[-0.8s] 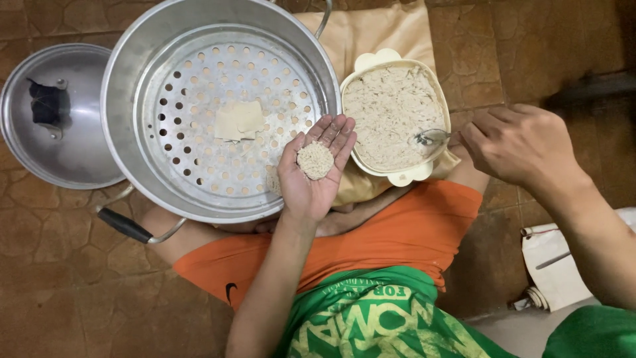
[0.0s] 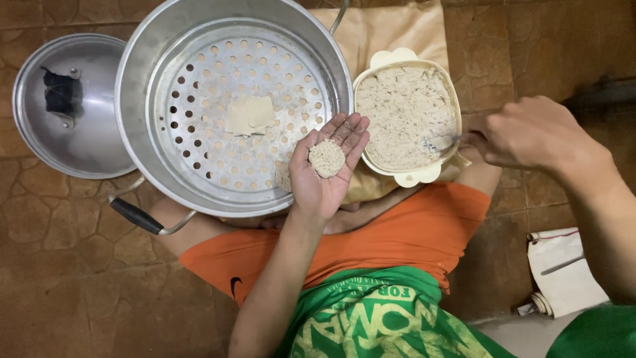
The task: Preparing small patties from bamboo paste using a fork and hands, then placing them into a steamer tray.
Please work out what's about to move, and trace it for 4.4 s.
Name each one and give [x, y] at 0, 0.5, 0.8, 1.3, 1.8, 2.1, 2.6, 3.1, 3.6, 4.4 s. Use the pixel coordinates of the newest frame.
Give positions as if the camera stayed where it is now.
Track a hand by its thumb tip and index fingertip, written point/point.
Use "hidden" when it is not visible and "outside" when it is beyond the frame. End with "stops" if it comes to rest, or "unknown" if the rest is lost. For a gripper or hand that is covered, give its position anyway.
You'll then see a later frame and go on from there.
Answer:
metal fork: [452, 141] [448, 142] [446, 145] [437, 138] [386, 173] [393, 174] [407, 175] [406, 182] [403, 180] [428, 186]
round bamboo paste patty: [326, 158] [326, 157] [327, 158] [333, 160] [343, 175] [346, 179] [340, 178] [348, 182] [352, 183] [349, 187]
left hand: [316, 131]/[344, 118] [317, 130]/[344, 117] [316, 132]/[343, 117] [324, 133]/[352, 118] [339, 141]/[368, 125] [346, 146]/[373, 131] [336, 147]/[363, 130] [346, 150]/[376, 137] [349, 152]/[380, 138] [343, 157]/[381, 139]
right hand: [467, 144]/[514, 148] [464, 148]/[467, 125] [453, 146]/[496, 157] [481, 157]/[449, 134] [428, 181]/[393, 169] [438, 177]/[405, 171] [457, 178]/[420, 173] [466, 183]/[417, 176] [466, 183]/[415, 174] [493, 182]/[443, 180]

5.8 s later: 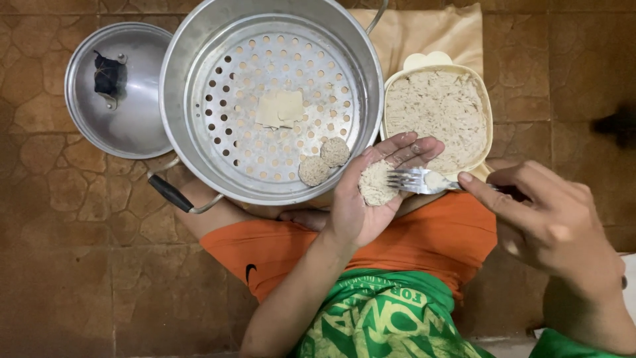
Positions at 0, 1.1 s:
left hand: [377, 151]/[415, 140] [359, 139]/[399, 125]
right hand: [520, 193]/[465, 181] [510, 178]/[452, 171]

